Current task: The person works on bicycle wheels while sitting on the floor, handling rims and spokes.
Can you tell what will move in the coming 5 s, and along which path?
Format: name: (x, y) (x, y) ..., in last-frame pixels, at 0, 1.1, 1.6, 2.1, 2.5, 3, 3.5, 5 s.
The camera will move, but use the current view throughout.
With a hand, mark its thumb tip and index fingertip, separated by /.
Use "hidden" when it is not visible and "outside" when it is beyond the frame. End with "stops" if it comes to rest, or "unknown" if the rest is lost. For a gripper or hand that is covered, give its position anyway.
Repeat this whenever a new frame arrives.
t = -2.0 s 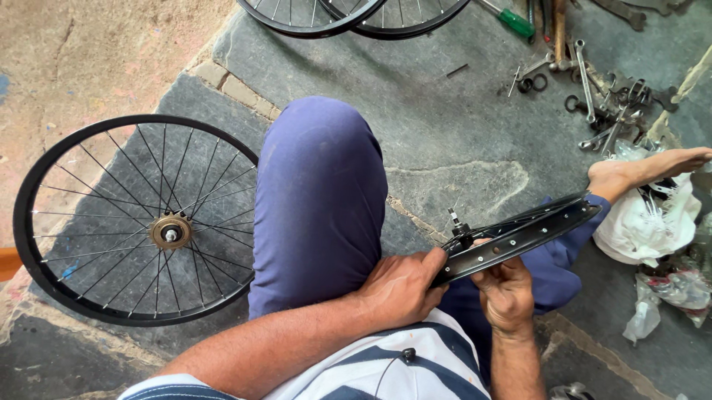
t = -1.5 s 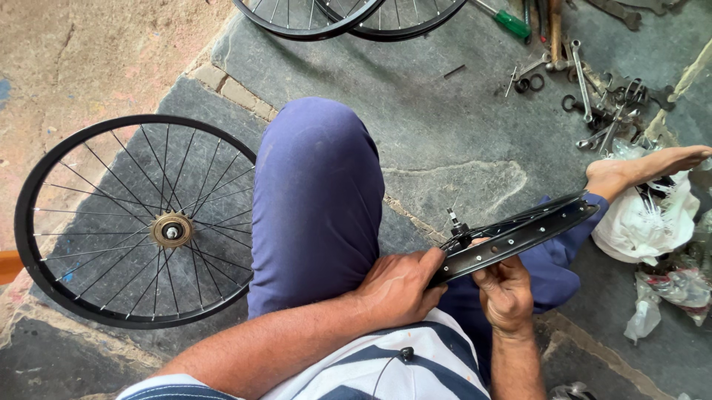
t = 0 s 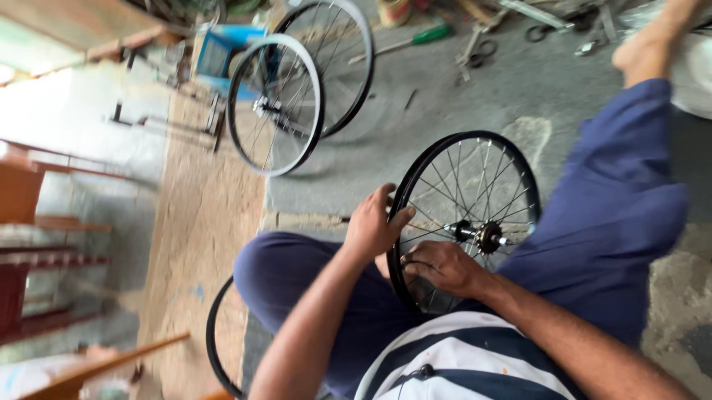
black bicycle wheel with freewheel: (467, 229) (464, 233) (467, 252) (471, 234) (465, 184) (450, 180) (431, 173) (430, 174)
small round silver spoke key: hidden hidden hidden hidden hidden (443, 164) (400, 192) (394, 219)
left hand: (411, 210)/(392, 185) (213, 237)/(209, 222) (258, 273)/(263, 266) (339, 226)/(340, 223) (383, 240)/(374, 228) (382, 228)/(370, 221) (382, 230)/(367, 212) (379, 231)/(370, 212)
right hand: (409, 269)/(408, 262) (450, 216)/(463, 215) (471, 213)/(483, 214) (463, 203)/(472, 212) (434, 163)/(449, 169) (439, 161)/(451, 166) (397, 199)/(403, 192) (398, 223)/(395, 214)

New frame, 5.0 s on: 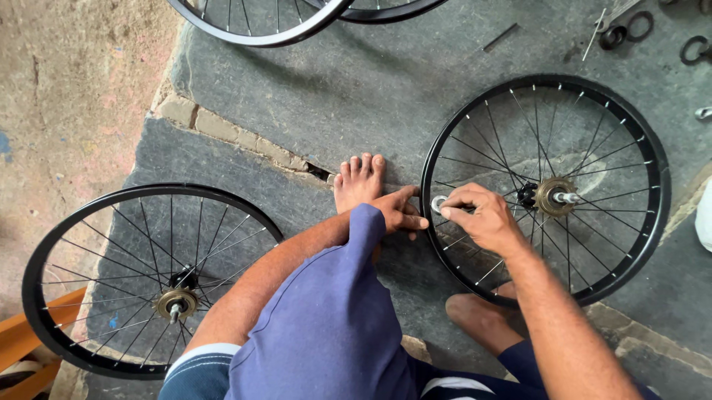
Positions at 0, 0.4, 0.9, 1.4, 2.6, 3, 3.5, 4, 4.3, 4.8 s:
small round silver spoke key: (441, 204) (442, 208) (442, 229) (453, 194) (444, 194) (446, 196) (451, 231) (443, 200) stops
left hand: (423, 230)/(415, 182) (424, 231)/(417, 181) (433, 215)/(414, 177) (436, 227)/(412, 197) (435, 229)/(418, 177) (434, 232)/(418, 176) (433, 215)/(416, 176) stops
right hand: (444, 215)/(445, 198) (443, 213)/(445, 197) (439, 236)/(441, 220) (448, 200)/(452, 190) (446, 203)/(454, 187) (442, 205)/(450, 186) (446, 230)/(447, 221) (442, 194)/(445, 188) (439, 210)/(450, 189) (443, 211)/(449, 186)

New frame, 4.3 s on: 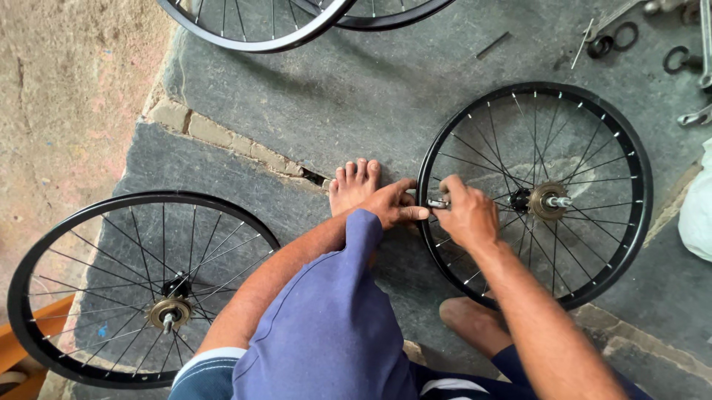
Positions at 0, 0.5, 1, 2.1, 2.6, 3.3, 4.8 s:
small round silver spoke key: (438, 204) (439, 201) (438, 200) (452, 219) (435, 187) stops
right hand: (433, 208)/(443, 187) (436, 209)/(442, 185) (439, 208)/(440, 191) (444, 224)/(448, 213) (435, 184)/(437, 178) (435, 202)/(441, 177) (437, 183)/(440, 180)

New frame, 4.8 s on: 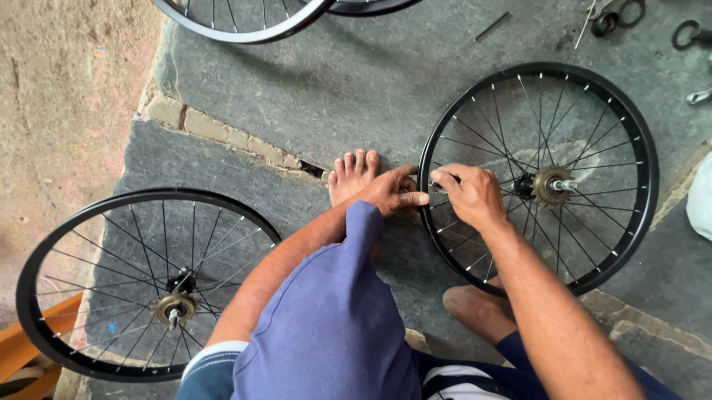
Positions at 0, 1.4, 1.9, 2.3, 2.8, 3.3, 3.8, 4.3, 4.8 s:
small round silver spoke key: (436, 181) (440, 187) (437, 191) (440, 208) (435, 178) (439, 178) (440, 181) (438, 184) (441, 178)
left hand: (430, 207)/(412, 166) (430, 209)/(412, 167) (430, 211)/(411, 166) (426, 193)/(410, 161) (431, 211)/(412, 173) stops
right hand: (436, 176)/(439, 173) (439, 199)/(447, 186) (442, 198)/(440, 183) (438, 218)/(441, 207) (437, 173)/(437, 165) (439, 193)/(442, 175) (437, 187)/(447, 170) (436, 188)/(445, 164) (440, 198)/(442, 165)

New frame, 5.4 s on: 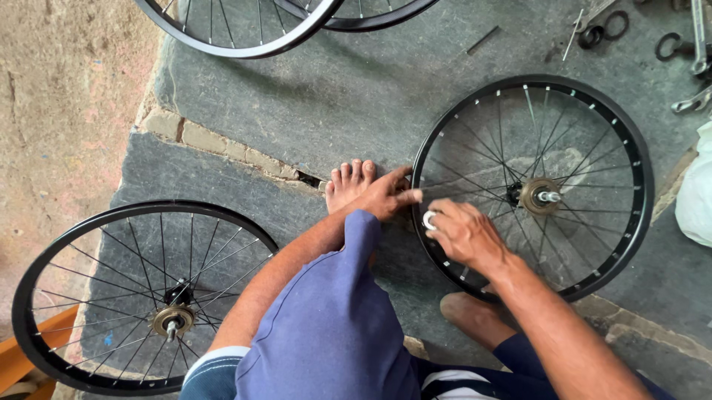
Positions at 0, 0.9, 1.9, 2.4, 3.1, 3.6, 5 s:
small round silver spoke key: (431, 220) (438, 196) (433, 205) (451, 213) (439, 187) stops
left hand: (425, 200)/(408, 167) (430, 219)/(410, 177) (426, 195)/(409, 170) (429, 211)/(409, 172) stops
right hand: (431, 233)/(434, 223) (432, 202)/(440, 181) (430, 219)/(435, 188) (447, 218)/(451, 207) (437, 190)/(443, 175) (448, 189)/(449, 175) (436, 190)/(443, 180)

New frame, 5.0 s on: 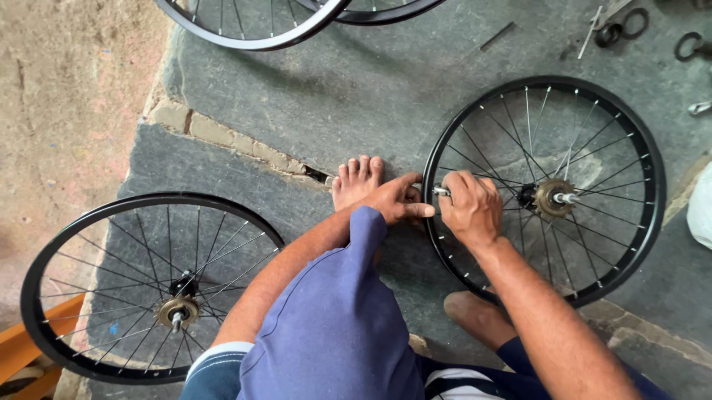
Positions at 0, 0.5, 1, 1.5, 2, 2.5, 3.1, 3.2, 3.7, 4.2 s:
small round silver spoke key: (442, 192) (458, 192) (439, 198) (447, 198) (443, 201) (443, 199) (439, 197) (438, 199) (435, 221) (435, 195)
left hand: (433, 216)/(415, 173) (432, 214)/(413, 173) (430, 220)/(414, 175) (435, 222)/(420, 174) (436, 219)/(418, 174) (432, 218)/(414, 174) (431, 219)/(413, 173) (431, 219)/(413, 172) (427, 197)/(411, 166) (431, 216)/(411, 177)
right hand: (439, 192)/(446, 182) (457, 205)/(461, 197) (444, 205)/(448, 198) (448, 206)/(457, 188) (439, 209)/(447, 188) (437, 209)/(442, 185) (440, 206)/(447, 194) (434, 208)/(442, 188) (434, 220)/(436, 213) (436, 189)/(438, 182)

